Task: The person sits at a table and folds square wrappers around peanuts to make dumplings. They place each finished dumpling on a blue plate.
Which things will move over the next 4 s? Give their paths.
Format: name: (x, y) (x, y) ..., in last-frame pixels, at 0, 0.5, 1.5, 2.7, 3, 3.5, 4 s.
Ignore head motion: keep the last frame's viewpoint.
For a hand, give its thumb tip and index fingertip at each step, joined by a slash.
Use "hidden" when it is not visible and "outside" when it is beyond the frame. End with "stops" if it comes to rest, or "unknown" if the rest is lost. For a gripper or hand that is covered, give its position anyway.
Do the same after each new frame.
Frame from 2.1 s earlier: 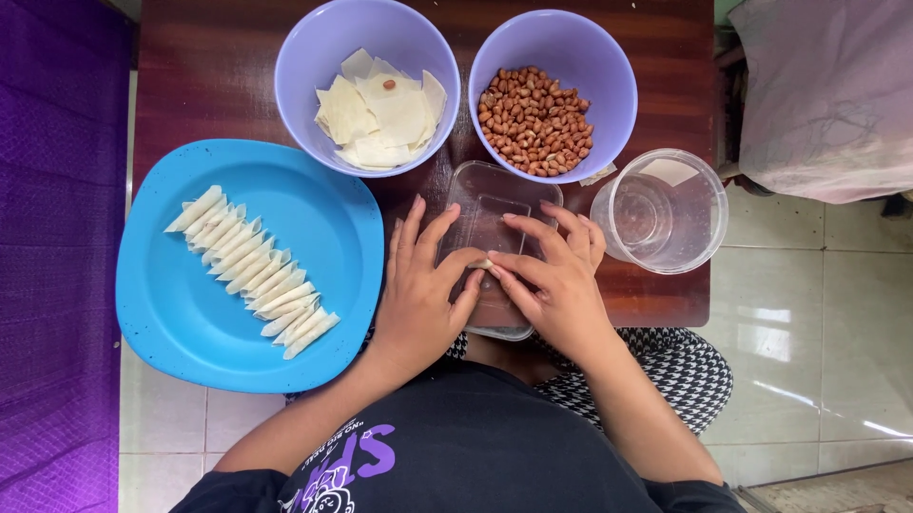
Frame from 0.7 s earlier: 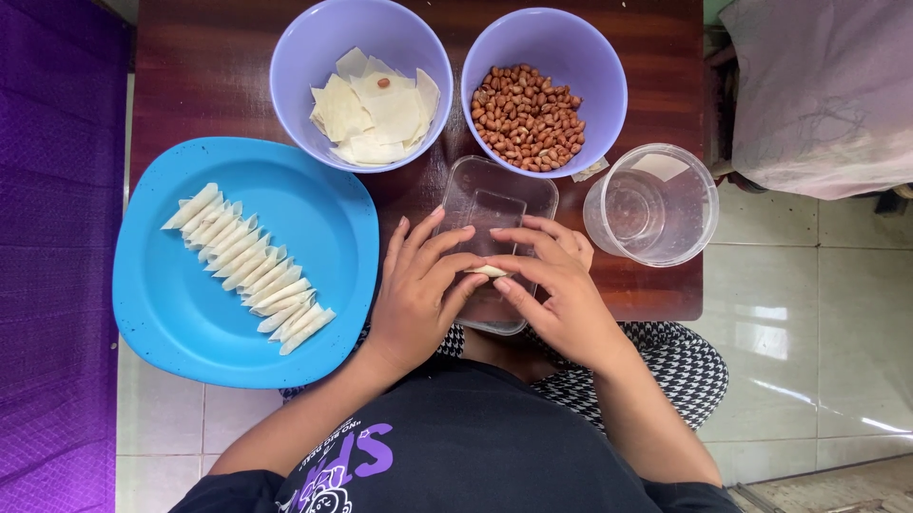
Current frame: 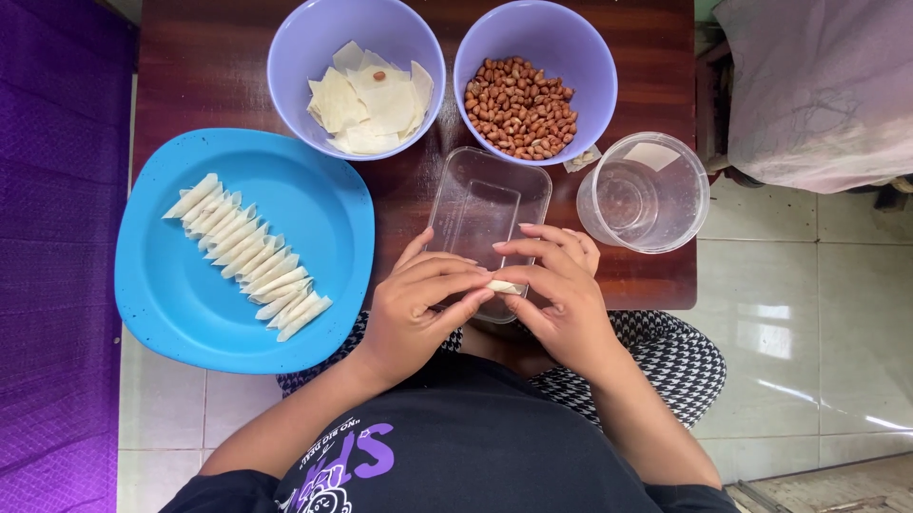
rolled white dumpling: (502, 286) (468, 307) (446, 321) (262, 325) (274, 324) stops
left hand: (489, 292)/(487, 281) (481, 319)/(479, 294) (440, 325)/(437, 313) (253, 327)/(250, 321) (263, 328)/(263, 323) stops
right hand: (492, 290)/(488, 279) (487, 316)/(477, 309) (455, 322)/(448, 313) (261, 323)/(264, 320) (273, 321)/(279, 318) (280, 322)/(283, 318) (280, 316)/(275, 312)

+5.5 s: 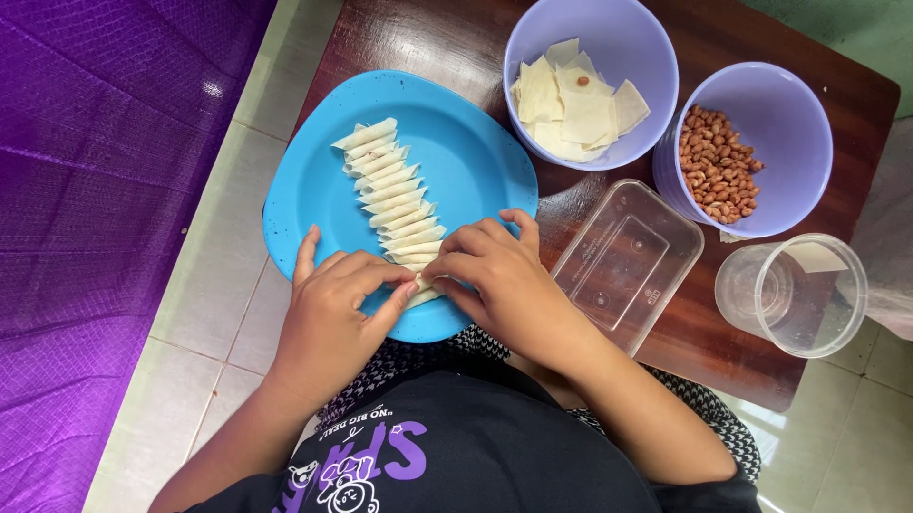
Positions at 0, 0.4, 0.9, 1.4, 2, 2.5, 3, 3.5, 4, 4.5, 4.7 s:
rolled white dumpling: (421, 281) (422, 283) (420, 281) (422, 278) (437, 282) (443, 290) stops
square white wrapper: hidden hidden hidden hidden hidden hidden hidden (653, 139) (633, 283) (623, 314) (623, 314)
left hand: (410, 286)/(408, 280) (413, 292)/(408, 285) (415, 286)/(411, 278) (413, 288)/(409, 281) (425, 290)/(422, 284) (546, 194)/(536, 184) (596, 131)/(577, 122) (615, 141)/(626, 128) (626, 301)/(658, 238) (623, 309)/(656, 272) (594, 308)/(638, 268)
right hand: (439, 285)/(437, 279) (435, 284)/(435, 279) (432, 281)/(432, 276) (440, 285)/(436, 277) (455, 289)/(449, 280) (646, 168)/(641, 136) (615, 147)/(624, 151) (639, 164)/(645, 105) (655, 287)/(638, 270) (637, 317)/(652, 287) (645, 324)/(651, 298)

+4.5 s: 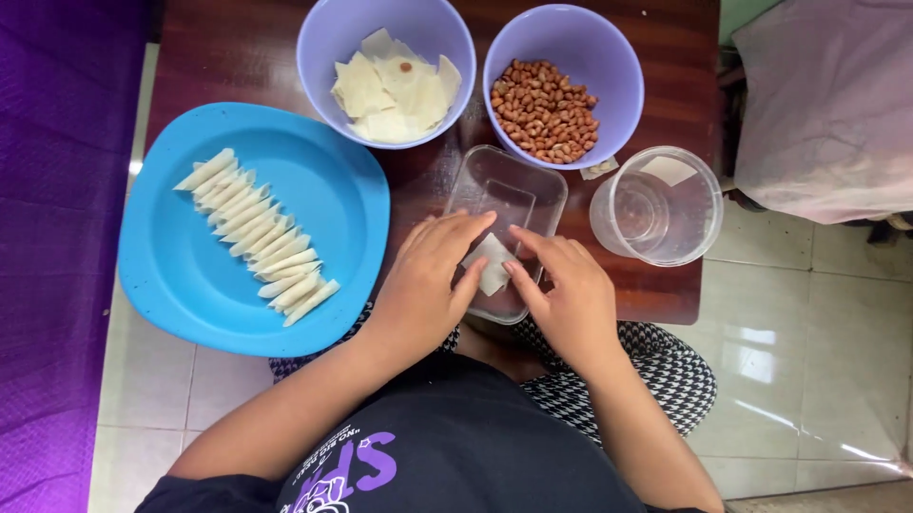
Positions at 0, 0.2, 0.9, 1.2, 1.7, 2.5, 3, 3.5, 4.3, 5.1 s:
square white wrapper: (489, 264) (493, 264) (496, 250) (493, 250) (487, 245) (488, 261) (488, 261) (488, 261) (486, 247) (496, 246)
left hand: (484, 259)/(496, 215) (468, 267)/(487, 217) (484, 293)/(491, 244) (484, 312)/(484, 253) (483, 317)/(483, 243) (513, 136)/(509, 144) (526, 111)/(514, 124) (539, 117)/(527, 119) (475, 260)/(477, 230) (483, 258)/(491, 240)
right hand: (508, 262)/(509, 230) (516, 267)/(509, 240) (495, 275)/(496, 252) (496, 272)/(494, 252) (495, 277)/(493, 247) (555, 157)/(545, 152) (564, 149)/(548, 145) (559, 145)/(555, 138) (501, 272)/(507, 269) (500, 274)/(499, 268)

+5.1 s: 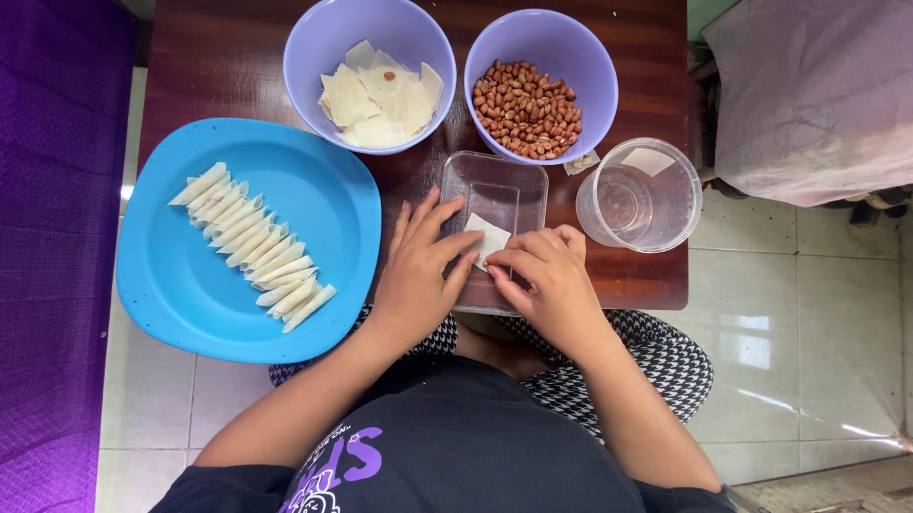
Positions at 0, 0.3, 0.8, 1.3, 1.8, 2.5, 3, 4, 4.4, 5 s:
left hand: (475, 254)/(481, 236) (479, 260)/(484, 237) (477, 259)/(483, 236) (476, 264)/(480, 250) (477, 263)/(480, 249) (482, 264)/(479, 260) (482, 264)/(483, 259) (483, 269)/(482, 258) stops

